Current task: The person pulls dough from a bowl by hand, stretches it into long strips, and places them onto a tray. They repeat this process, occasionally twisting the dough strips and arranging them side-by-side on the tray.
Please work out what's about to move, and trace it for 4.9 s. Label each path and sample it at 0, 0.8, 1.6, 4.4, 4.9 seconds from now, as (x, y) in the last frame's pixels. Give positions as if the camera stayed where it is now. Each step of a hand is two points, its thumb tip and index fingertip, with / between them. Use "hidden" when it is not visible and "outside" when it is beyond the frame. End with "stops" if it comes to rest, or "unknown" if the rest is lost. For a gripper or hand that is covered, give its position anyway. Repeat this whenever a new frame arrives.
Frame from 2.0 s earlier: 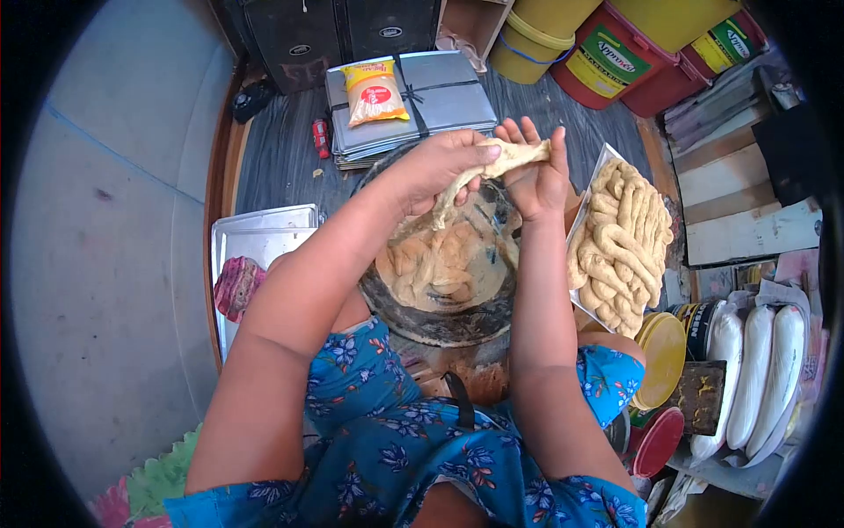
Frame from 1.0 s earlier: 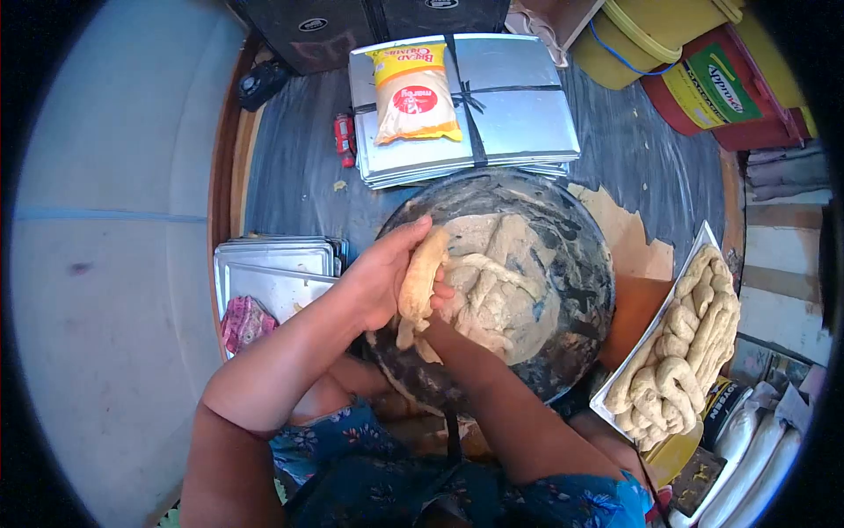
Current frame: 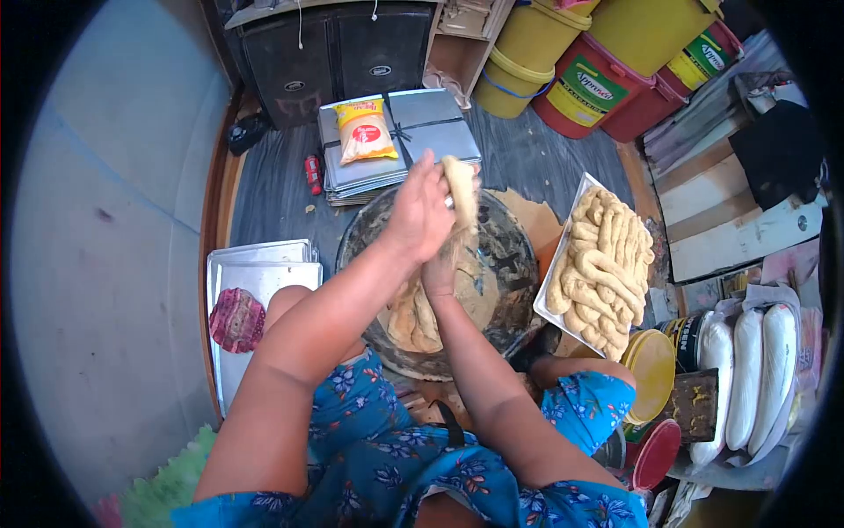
long dough strip: (462, 191) (519, 259) (589, 191) hidden hidden
left hand: (424, 152)/(466, 161) (531, 278)/(531, 265) unknown
right hand: (427, 232)/(435, 214) (479, 279)/(498, 248) (479, 284)/(478, 290) unknown

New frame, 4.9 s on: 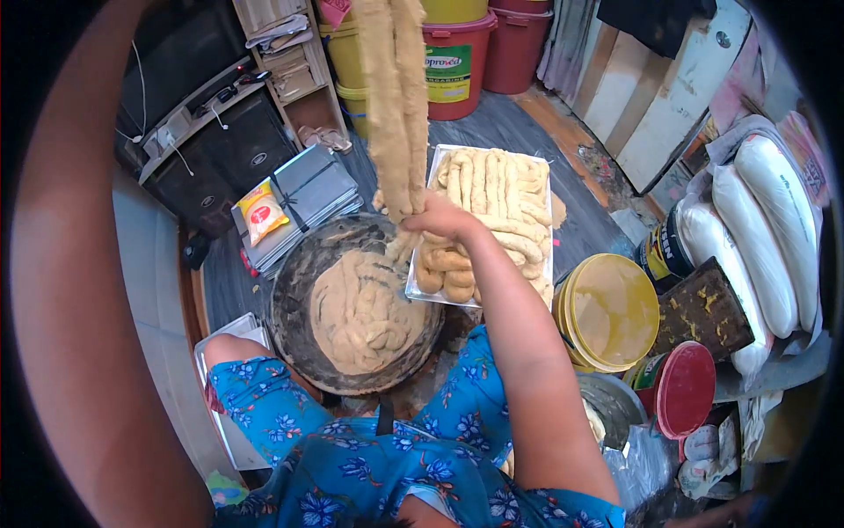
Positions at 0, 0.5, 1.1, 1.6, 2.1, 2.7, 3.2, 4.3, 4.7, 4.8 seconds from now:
long dough strip: hidden (398, 87) (374, 160) (378, 166) (393, 152) (473, 181) (482, 193) stops

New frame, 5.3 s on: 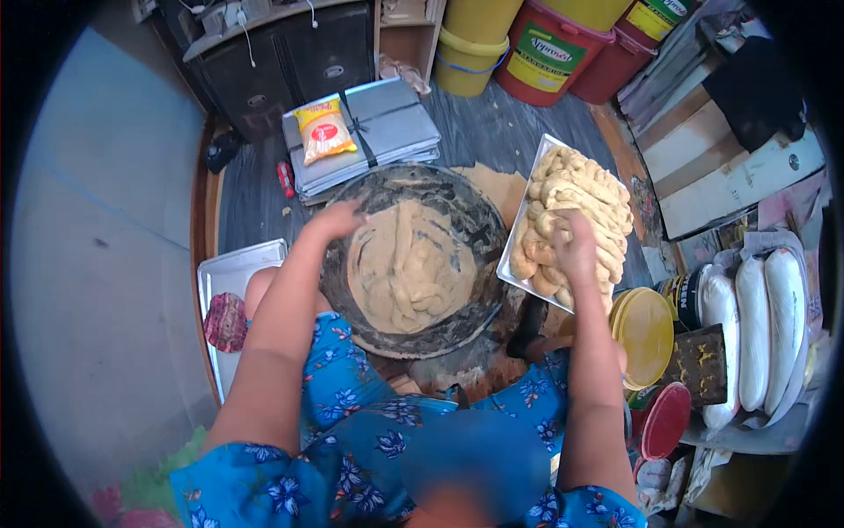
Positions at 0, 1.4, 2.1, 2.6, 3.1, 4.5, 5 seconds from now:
long dough strip: hidden (412, 249) (405, 275) (438, 276) (467, 245) (367, 178) (369, 132)
left hand: (371, 218)/(365, 203) (362, 217)/(361, 201) (385, 303)/(386, 294) (384, 295)/(388, 283) (407, 281)/(415, 258) (281, 132)/(300, 137) (300, 125)/(330, 134)
right hand: (555, 231)/(555, 218) (428, 282)/(423, 285) (416, 283)/(412, 283) (446, 254)/(440, 252) (472, 223)/(468, 213) (463, 196)/(457, 196) (447, 103)/(454, 66)

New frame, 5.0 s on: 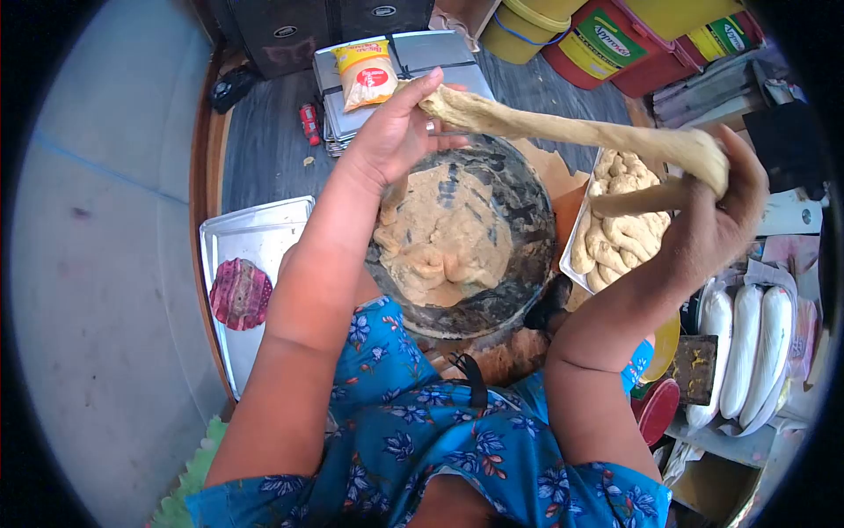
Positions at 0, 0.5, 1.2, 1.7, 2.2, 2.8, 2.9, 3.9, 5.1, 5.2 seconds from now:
long dough strip: (574, 129) (449, 181) (455, 149) (444, 179) (457, 181) (543, 230) (544, 237) (529, 322) (668, 316) (685, 315)
left hand: (434, 72)/(464, 94) (412, 154)/(387, 146) (427, 156)/(411, 142) (435, 162)/(419, 145) (454, 180)/(442, 159) (545, 184)/(551, 208) (554, 179)/(572, 209) (534, 350)/(525, 331) (638, 357)/(634, 329) (674, 355)/(672, 329)
right hand: (693, 163)/(714, 137) (455, 289)/(454, 287) (404, 260)/(396, 261) (486, 201)/(486, 206) (475, 224)/(478, 223) (560, 229)/(578, 187) (520, 284)/(516, 246) (531, 342)/(521, 314) (685, 335)/(688, 306) (686, 324)/(690, 298)

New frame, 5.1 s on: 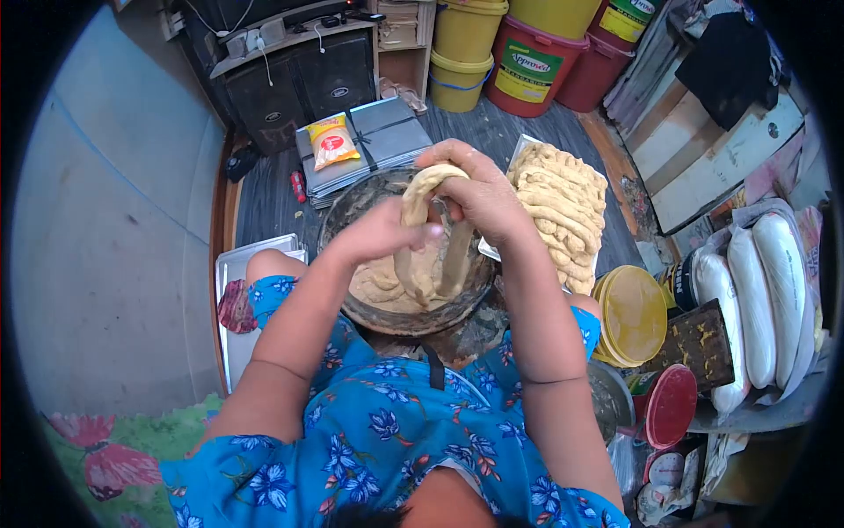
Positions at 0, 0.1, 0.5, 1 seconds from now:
long dough strip: (430, 182) (435, 171) (451, 123) (408, 126)
left hand: (438, 233)/(439, 219) (445, 206)/(447, 193) (493, 96)/(494, 70) outside
right hand: (442, 184)/(426, 161) (451, 181)/(439, 160) (402, 252)/(403, 234) (395, 285)/(407, 272)

